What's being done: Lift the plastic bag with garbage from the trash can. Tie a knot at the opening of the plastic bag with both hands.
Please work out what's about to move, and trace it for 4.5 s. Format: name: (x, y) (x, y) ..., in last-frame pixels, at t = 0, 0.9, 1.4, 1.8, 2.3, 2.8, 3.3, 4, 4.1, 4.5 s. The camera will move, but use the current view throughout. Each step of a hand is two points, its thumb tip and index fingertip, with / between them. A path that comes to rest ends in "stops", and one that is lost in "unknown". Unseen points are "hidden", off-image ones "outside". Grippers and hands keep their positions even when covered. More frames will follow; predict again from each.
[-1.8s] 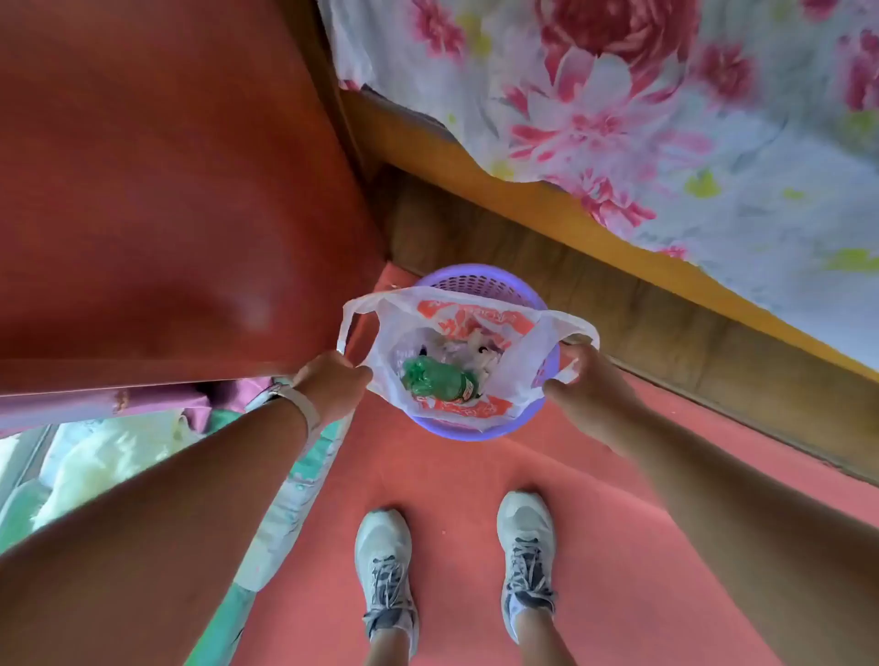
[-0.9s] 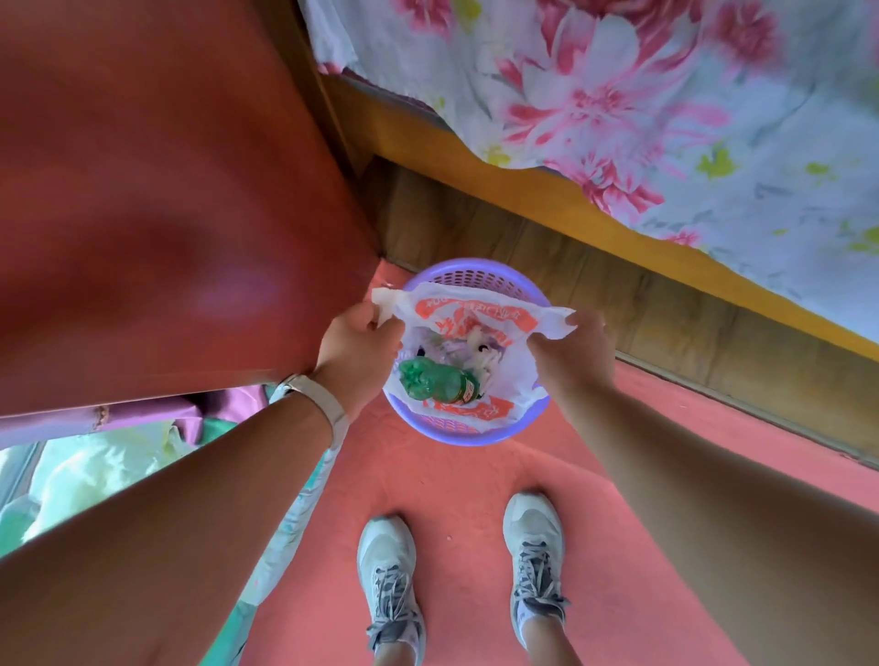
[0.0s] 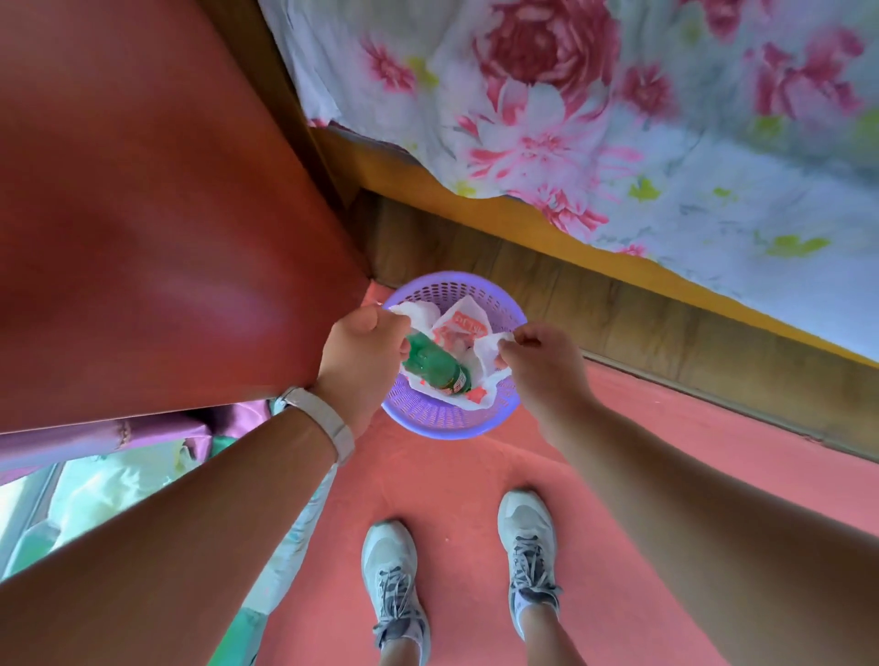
white plastic garbage bag with orange print: (450, 354) (564, 347) hidden hidden hidden hidden hidden hidden hidden hidden
left hand: (398, 322)/(406, 334) (278, 198)/(322, 246) unknown
right hand: (511, 350)/(504, 359) (830, 241)/outside unknown

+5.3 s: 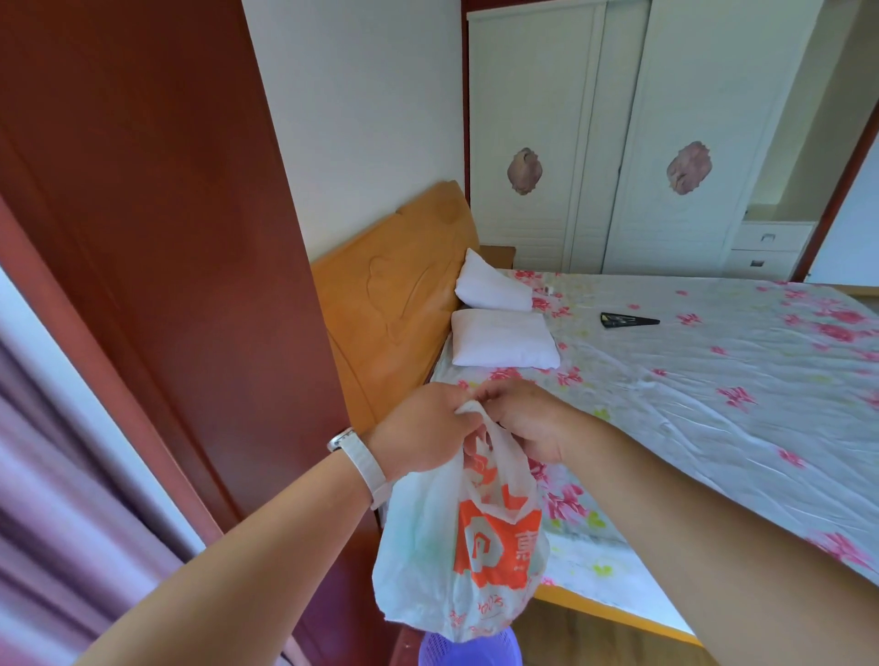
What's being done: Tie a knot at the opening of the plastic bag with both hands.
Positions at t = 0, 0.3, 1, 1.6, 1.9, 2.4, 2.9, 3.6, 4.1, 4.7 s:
white plastic garbage bag with orange print: (461, 536) (468, 517) (449, 538) (436, 514) (444, 526) (450, 487) (455, 519) (456, 516) (447, 527) (457, 540)
left hand: (471, 410)/(472, 434) (471, 408)/(479, 410) (456, 399)/(461, 410) (441, 407)/(456, 422) (438, 398)/(435, 405) (410, 367)/(421, 380) (435, 399)/(421, 399) (401, 431)/(395, 433) (452, 382)/(464, 387) (486, 422)/(472, 439)
right hand: (469, 426)/(461, 421) (479, 445)/(469, 449) (450, 433)/(463, 410) (470, 387)/(467, 402) (483, 385)/(475, 392) (492, 383)/(490, 383) (513, 393)/(517, 390) (546, 427)/(543, 430) (461, 386)/(459, 391) (485, 406)/(471, 407)

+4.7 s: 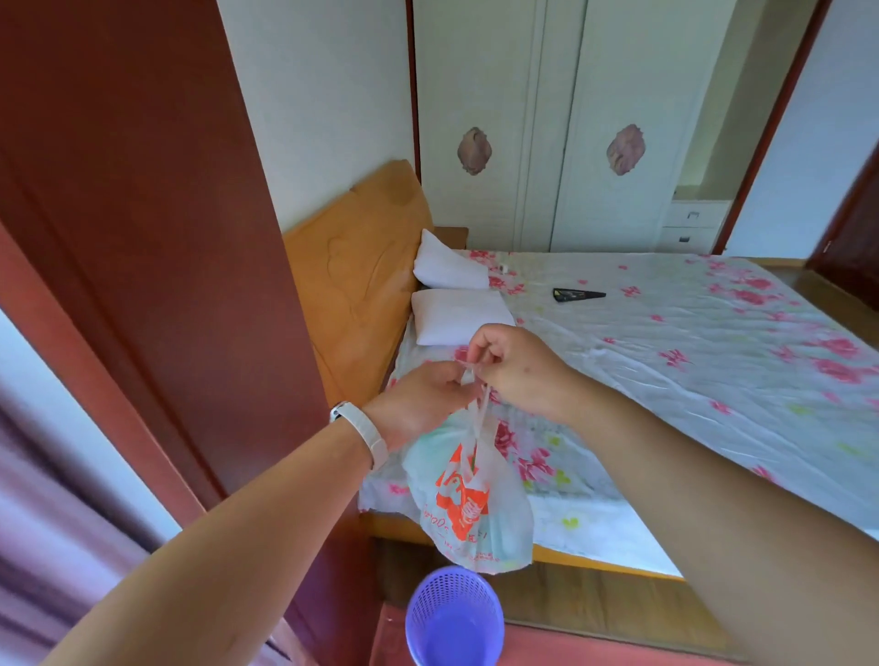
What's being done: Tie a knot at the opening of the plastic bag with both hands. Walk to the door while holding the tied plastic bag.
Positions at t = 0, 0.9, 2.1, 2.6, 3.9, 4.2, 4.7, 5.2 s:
white plastic garbage bag with orange print: (467, 494) (667, 548) outside outside outside outside outside outside
left hand: (486, 382)/(473, 399) (724, 372)/(715, 376) outside outside outside outside outside outside
right hand: (482, 368)/(472, 368) (693, 458)/(685, 453) outside outside outside outside outside outside

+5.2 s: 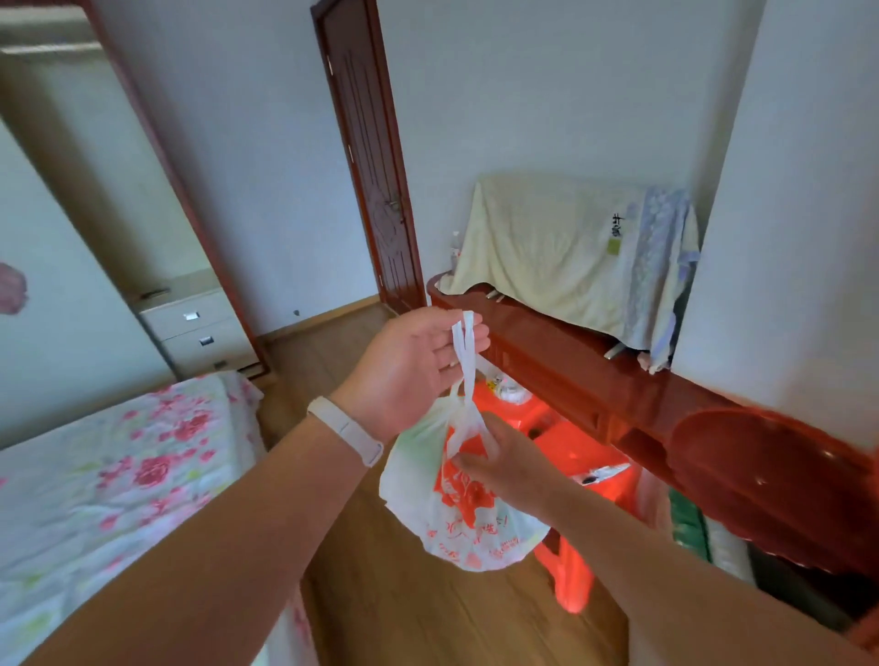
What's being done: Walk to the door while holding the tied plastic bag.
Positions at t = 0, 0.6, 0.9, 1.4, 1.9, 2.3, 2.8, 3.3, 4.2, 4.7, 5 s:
white plastic garbage bag with orange print: (457, 488) (376, 377) (320, 329) (291, 306) (291, 266) (303, 252) (302, 249) (310, 237) (354, 221) (367, 223) (376, 227)
left hand: (464, 320)/(486, 325) (363, 245)/(384, 251) (306, 223)/(328, 229) (276, 221)/(291, 224) (279, 204)/(292, 209) (291, 201)/(300, 205) (302, 204)/(310, 207) (311, 199)/(318, 202) (357, 194)/(364, 199) (373, 196)/(382, 204) (382, 207)/(387, 214)
right hand: (452, 455)/(456, 426) (374, 349)/(376, 347) (327, 310)/(328, 312) (293, 292)/(298, 292) (288, 260)/(289, 261) (296, 242)/(301, 244) (308, 242)/(313, 243) (315, 234)/(321, 233) (359, 222)/(362, 224) (378, 226)/(381, 228) (385, 230)/(388, 233)

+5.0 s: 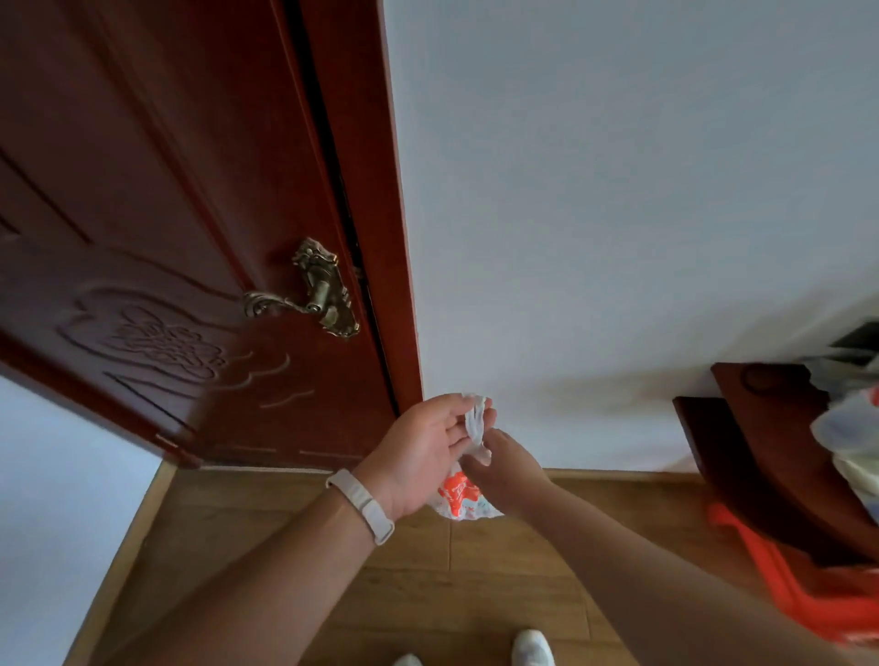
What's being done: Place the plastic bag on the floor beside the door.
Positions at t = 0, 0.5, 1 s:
white plastic garbage bag with orange print: (461, 488) (455, 471) (454, 470)
left hand: (478, 402)/(492, 404) (457, 453)/(464, 460) (444, 461)/(441, 464)
right hand: (462, 451)/(457, 444) (482, 482)/(482, 472) (488, 490)/(485, 479)

